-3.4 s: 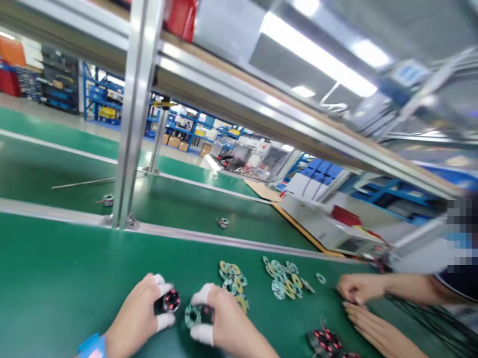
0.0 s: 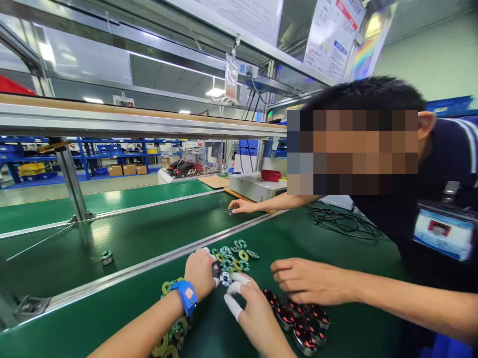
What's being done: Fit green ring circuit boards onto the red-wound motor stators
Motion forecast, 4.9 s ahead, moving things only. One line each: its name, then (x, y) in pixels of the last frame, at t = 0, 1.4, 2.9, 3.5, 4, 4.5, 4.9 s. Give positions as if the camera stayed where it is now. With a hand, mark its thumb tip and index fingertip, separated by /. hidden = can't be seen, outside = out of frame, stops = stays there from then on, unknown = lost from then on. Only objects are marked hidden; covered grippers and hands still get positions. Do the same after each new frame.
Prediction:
red-wound motor stator: (216, 268) outside outside outside outside outside outside
green ring circuit board: hidden (105, 340) outside outside outside outside outside
left hand: (211, 278)/(214, 269) outside outside outside outside outside outside
right hand: (229, 297)/(225, 297) outside/(99, 343) outside/(86, 353) outside outside outside outside

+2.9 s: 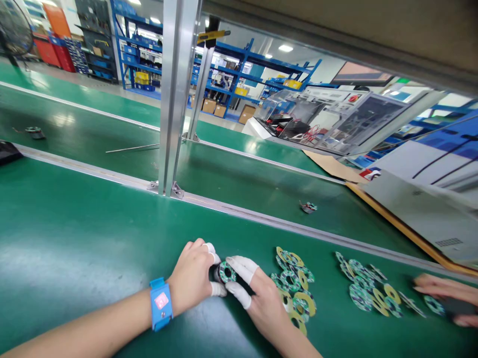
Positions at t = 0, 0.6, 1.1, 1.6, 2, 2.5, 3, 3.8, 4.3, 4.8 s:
red-wound motor stator: (217, 272) (221, 274) (222, 274) (225, 277) (225, 275) (237, 277) (234, 281) (226, 280) (223, 275) (225, 280)
green ring circuit board: (227, 272) (228, 273) (228, 275) (231, 276) (229, 274) (237, 273) (232, 277) (228, 275) (228, 275) (230, 279)
left hand: (229, 293)/(217, 273) (229, 290)/(217, 273) (226, 292)/(218, 276) (229, 288)/(218, 279) (230, 291)/(217, 277) (221, 282)/(227, 286) (226, 296)/(224, 295) (208, 262)/(225, 251) (231, 301)/(232, 265) (234, 296)/(230, 285)
right hand: (229, 282)/(224, 263) (229, 280)/(221, 267) (229, 281)/(223, 276) (230, 285)/(228, 282) (229, 284)/(224, 272) (231, 289)/(224, 268) (234, 288)/(224, 267) (247, 283)/(239, 283) (251, 287)/(244, 294) (240, 273)/(238, 282)

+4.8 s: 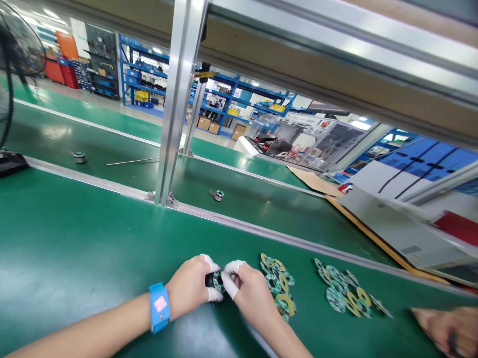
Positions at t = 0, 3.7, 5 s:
red-wound motor stator: (215, 282) (153, 183) (153, 183)
green ring circuit board: (219, 281) (154, 180) (154, 180)
red-wound motor stator: hidden (211, 271) (219, 279)
left hand: (222, 297)/(219, 287) (220, 287)/(221, 265) (217, 258)/(221, 261)
right hand: (228, 275)/(226, 284) (213, 285)/(212, 278) (267, 304)/(253, 275)

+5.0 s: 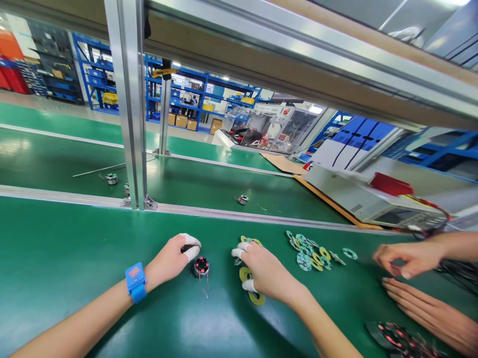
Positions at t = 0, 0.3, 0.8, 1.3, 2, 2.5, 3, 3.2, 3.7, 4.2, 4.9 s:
green ring circuit board: hidden (242, 248) (237, 242) (217, 256) (219, 250) (203, 262) stops
left hand: (197, 250)/(202, 252) (206, 259)/(204, 260) (208, 258)/(208, 245) (215, 258)/(207, 275) (206, 286)/(197, 264) (211, 277)/(195, 269) stops
right hand: (247, 280)/(233, 258) (239, 245)/(237, 239) (231, 242)/(228, 238) (213, 270)/(208, 249) (215, 256)/(211, 250) (206, 273)/(199, 256) stops

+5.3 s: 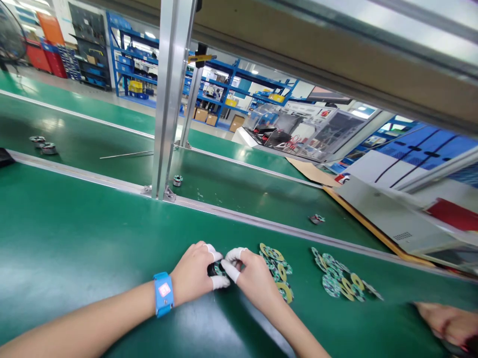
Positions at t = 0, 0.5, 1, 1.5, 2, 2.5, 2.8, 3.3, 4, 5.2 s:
red-wound motor stator: (216, 271) (213, 269) (216, 268) (230, 270) (228, 273) (223, 268) (212, 187) (147, 169) stops
green ring circuit board: (220, 268) (215, 268) (219, 267) (231, 266) (230, 270) (225, 267) (213, 184) (147, 166) stops
red-wound motor stator: hidden hidden hidden hidden hidden hidden hidden (222, 271) (214, 265) (215, 264)
left hand: (229, 282)/(222, 270) (230, 282)/(219, 271) (222, 288)/(221, 260) (214, 283)/(217, 286) (209, 269)/(225, 265) (220, 284)/(225, 259) (212, 198)/(211, 196) (201, 244)/(216, 224) (213, 277)/(224, 266) (213, 275)/(222, 266)
right hand: (227, 263)/(227, 270) (226, 262)/(227, 271) (230, 259)/(227, 262) (223, 281)/(215, 262) (242, 309)/(235, 313) outside (224, 345)/(207, 335) (222, 284)/(213, 258) (213, 269)/(210, 257) (221, 288)/(210, 290)

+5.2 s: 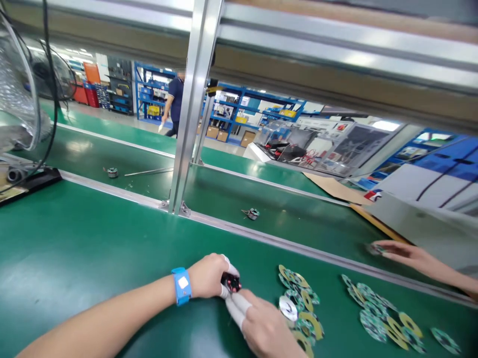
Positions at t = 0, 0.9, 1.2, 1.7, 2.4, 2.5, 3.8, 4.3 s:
green ring circuit board: hidden hidden hidden hidden (307, 280) (311, 278) (256, 263) (252, 273)
left hand: (229, 295)/(239, 287) (225, 265)/(233, 255) (231, 265)/(235, 256) (234, 266)/(237, 257) (232, 269)/(238, 261) (232, 268)/(238, 261) (249, 291)/(239, 270) (241, 304)/(227, 279)
right hand: (239, 309)/(227, 311) (283, 274)/(282, 262) (286, 272)/(281, 263) (297, 275)/(293, 268) (314, 289)/(299, 281) (310, 282)/(301, 278) (254, 272)/(252, 259) (249, 278)/(249, 272)

